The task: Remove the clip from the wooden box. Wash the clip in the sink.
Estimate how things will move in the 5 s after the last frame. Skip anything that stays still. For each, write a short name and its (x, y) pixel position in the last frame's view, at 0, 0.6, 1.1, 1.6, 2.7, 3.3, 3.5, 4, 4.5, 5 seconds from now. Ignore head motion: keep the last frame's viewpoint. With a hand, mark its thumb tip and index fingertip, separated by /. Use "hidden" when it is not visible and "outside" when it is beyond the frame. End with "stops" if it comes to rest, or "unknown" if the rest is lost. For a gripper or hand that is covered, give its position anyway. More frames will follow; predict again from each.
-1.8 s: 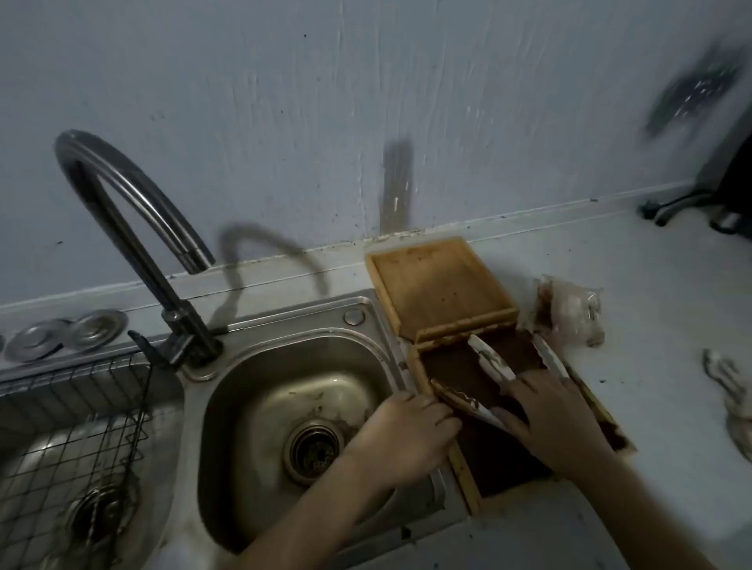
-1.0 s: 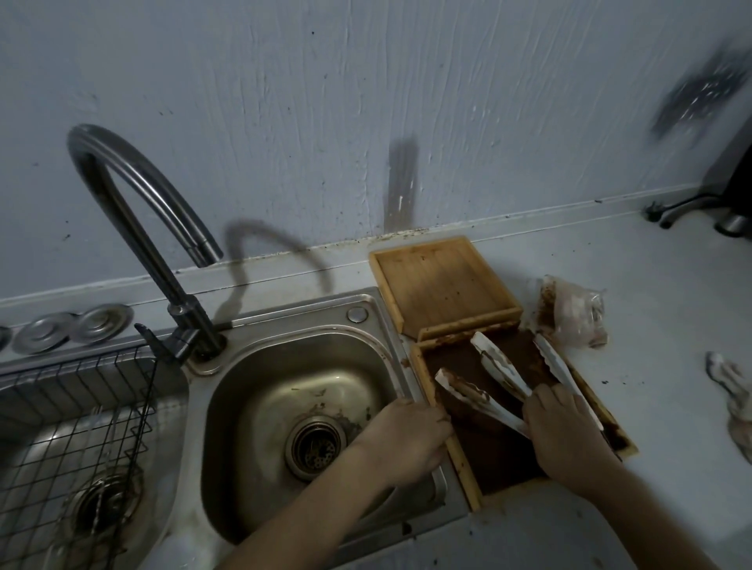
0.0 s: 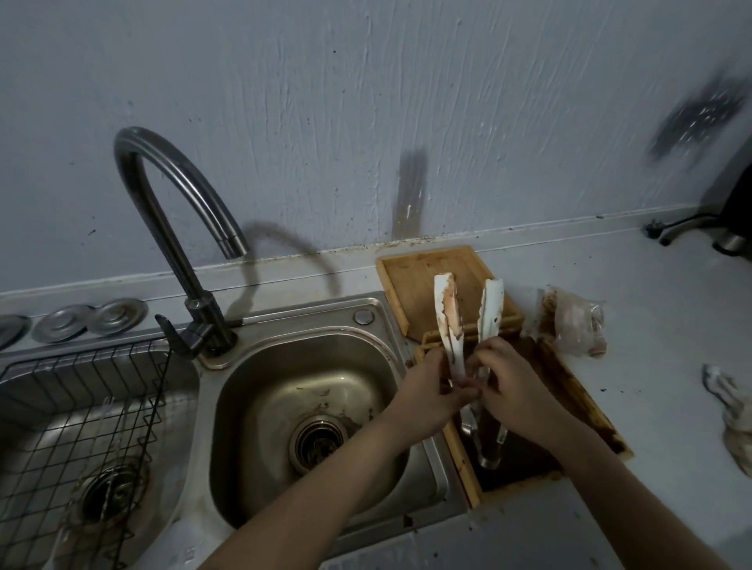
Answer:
white plastic tongs: (470, 343) (460, 356) (450, 331) (378, 322) (307, 312) (287, 316) (283, 321) (281, 325) (274, 326) (263, 328)
white plastic tongs: (488, 423) (492, 409) (489, 358) (508, 365) (501, 398) stops
metal faucet lever: (172, 334) (172, 334) (172, 334) (172, 334) (172, 334) (170, 327) (163, 330) (162, 335) (157, 340) (163, 342)
left hand: (476, 388)/(465, 364) (463, 388)/(457, 376) (451, 368)/(456, 345) (394, 344)/(391, 334) (315, 319)/(328, 339) (163, 306)/(164, 308) (162, 313)/(166, 311) (163, 324)/(165, 317) (159, 331)/(160, 324) (281, 353)/(278, 337)
right hand: (459, 379)/(463, 375) (467, 439)/(480, 448) (494, 378)/(502, 389) (513, 390)/(517, 397) (324, 307)/(313, 350) (302, 317)/(286, 345) (290, 322)/(276, 345) (287, 331)/(279, 355) (282, 337)/(275, 358) (268, 337)/(247, 363)

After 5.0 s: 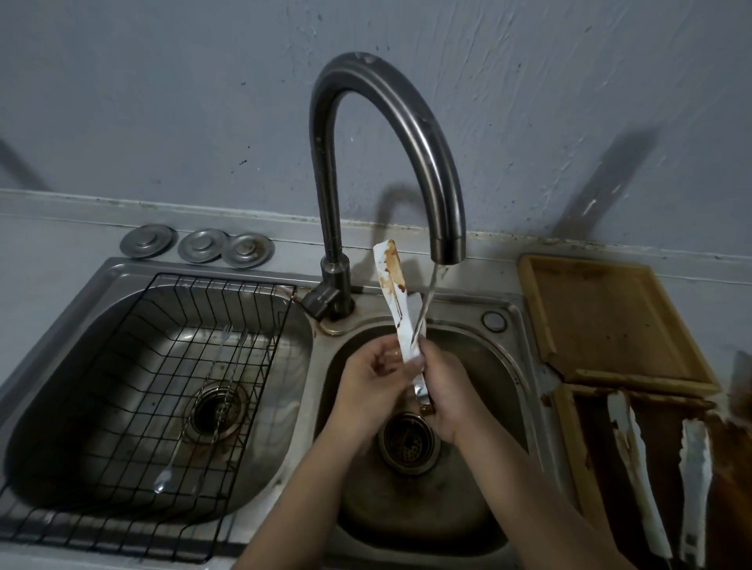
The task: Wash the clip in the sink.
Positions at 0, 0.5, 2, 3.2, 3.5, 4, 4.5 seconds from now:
white plastic tongs: (404, 321) (401, 330) (366, 368) (445, 379) (454, 384) (450, 379) (440, 372)
left hand: (421, 358)/(421, 339) (405, 352)/(421, 362) (327, 360)/(337, 384) (387, 345)/(396, 369) (408, 369)/(400, 350) (375, 342)/(391, 348) (382, 353)/(384, 344)
right hand: (406, 332)/(379, 355) (403, 349)/(407, 346) (465, 330)/(466, 303) (446, 411)/(462, 413) (456, 414)/(484, 413) (455, 406)/(488, 405) (450, 395)/(467, 389)

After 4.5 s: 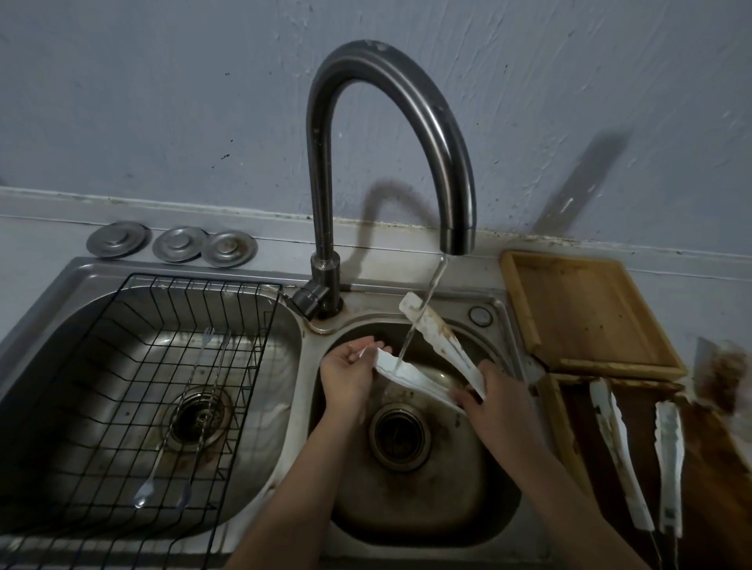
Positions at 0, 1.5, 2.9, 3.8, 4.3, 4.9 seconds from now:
white plastic tongs: (436, 368) (447, 358) (409, 351) (416, 360) (445, 338) (422, 362)
left hand: (376, 350)/(379, 341) (369, 304)/(395, 321) (385, 327)/(405, 325) (377, 353)/(362, 354) (292, 282)/(305, 281) (387, 344)/(411, 372)
right hand: (446, 390)/(463, 383) (435, 369)/(454, 369) (437, 349)/(431, 351) (437, 350)/(447, 372) (451, 376)/(443, 398) (425, 397)/(422, 429)

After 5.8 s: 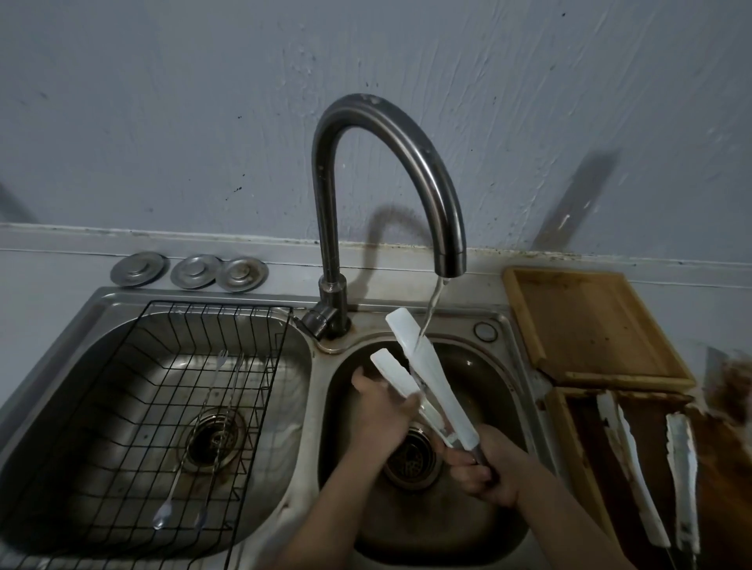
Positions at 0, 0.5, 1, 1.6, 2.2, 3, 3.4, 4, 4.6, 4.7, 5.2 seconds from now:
white plastic tongs: (430, 388) (417, 344) (400, 369) (406, 382) (413, 390) (421, 368) (421, 366) (388, 352) (391, 365) (391, 369) (408, 378)
left hand: (419, 396)/(363, 368) (406, 358)/(400, 342) (389, 358)/(407, 366) (400, 364)/(400, 365) (390, 354)/(405, 372) (411, 368)/(379, 342) (367, 338)/(391, 349) (379, 329)/(392, 336) (380, 342)/(390, 350) (385, 336)/(395, 345) (361, 306)/(379, 338)
right hand: (446, 423)/(442, 447) (433, 362)/(457, 388) (434, 375)/(435, 405) (418, 383)/(419, 410) (431, 394)/(441, 420) (438, 380)/(455, 388) (436, 389)/(449, 397) (392, 341)/(402, 343) (393, 366)/(404, 360) (398, 356)/(408, 377) (418, 347)/(417, 395)

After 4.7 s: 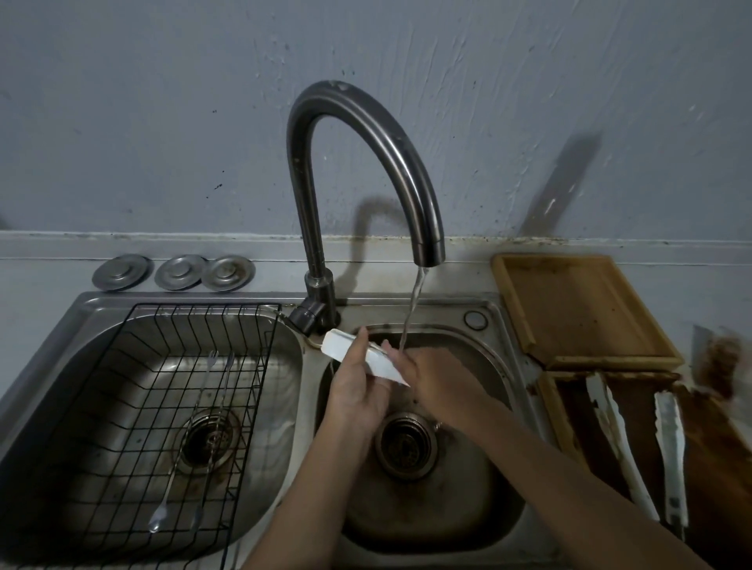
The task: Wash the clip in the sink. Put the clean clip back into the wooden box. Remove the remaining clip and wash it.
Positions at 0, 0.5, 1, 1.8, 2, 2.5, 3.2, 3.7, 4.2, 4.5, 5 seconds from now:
white plastic tongs: (380, 362) (396, 371) (390, 361) (383, 341) (397, 331) (424, 400) (576, 313) (567, 297) (563, 304) stops
metal faucet lever: (284, 320) (284, 320) (284, 320) (289, 309) (291, 303) (295, 313) stops
left hand: (372, 330)/(383, 338) (347, 301)/(366, 332) (347, 312)/(368, 329) (295, 322)/(268, 305) (299, 322)/(274, 302) (336, 348)/(294, 321) (508, 358)/(519, 329) (515, 342)/(536, 320) (518, 369)/(546, 328) (543, 426)/(581, 411) (542, 480)/(603, 461)
right hand: (385, 349)/(397, 370) (405, 339)/(407, 387) (397, 342)/(414, 372) (387, 365)/(402, 367) (391, 366)/(418, 326) (425, 399)/(445, 406) (563, 323)/(604, 309) (553, 306)/(594, 291) (643, 322)/(644, 309) (650, 426)/(659, 427) (630, 470)/(635, 462)

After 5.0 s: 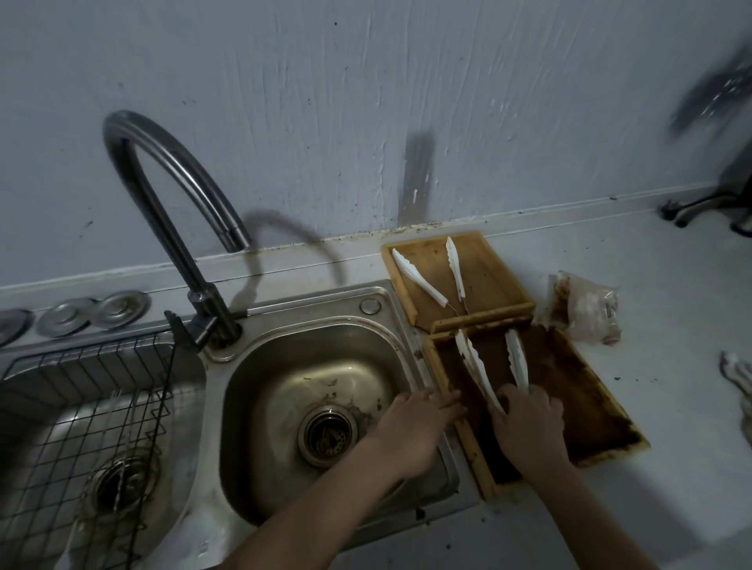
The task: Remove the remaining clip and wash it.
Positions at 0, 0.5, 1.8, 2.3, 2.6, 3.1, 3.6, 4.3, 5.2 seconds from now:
white plastic tongs: (502, 378) (489, 364) (299, 350) (301, 352) (301, 351) (302, 358) (264, 345) (266, 351) (285, 364)
metal faucet lever: (179, 329) (179, 329) (175, 319) (168, 329) (165, 331) (166, 334) stops
left hand: (422, 426)/(468, 397) (421, 384)/(448, 377) (166, 306)/(173, 316) (159, 323)/(166, 330) (157, 325)/(166, 331) (166, 324)/(170, 328) (218, 354)/(189, 359) (160, 325)/(170, 330) (289, 352)/(311, 363)
right hand: (492, 400)/(498, 392) (489, 373)/(484, 383) (318, 341)/(310, 352) (320, 347)/(315, 355) (322, 345)/(315, 356) (321, 346)/(315, 362) (283, 343)/(280, 374) (286, 349)/(281, 380) (301, 355)/(320, 387)

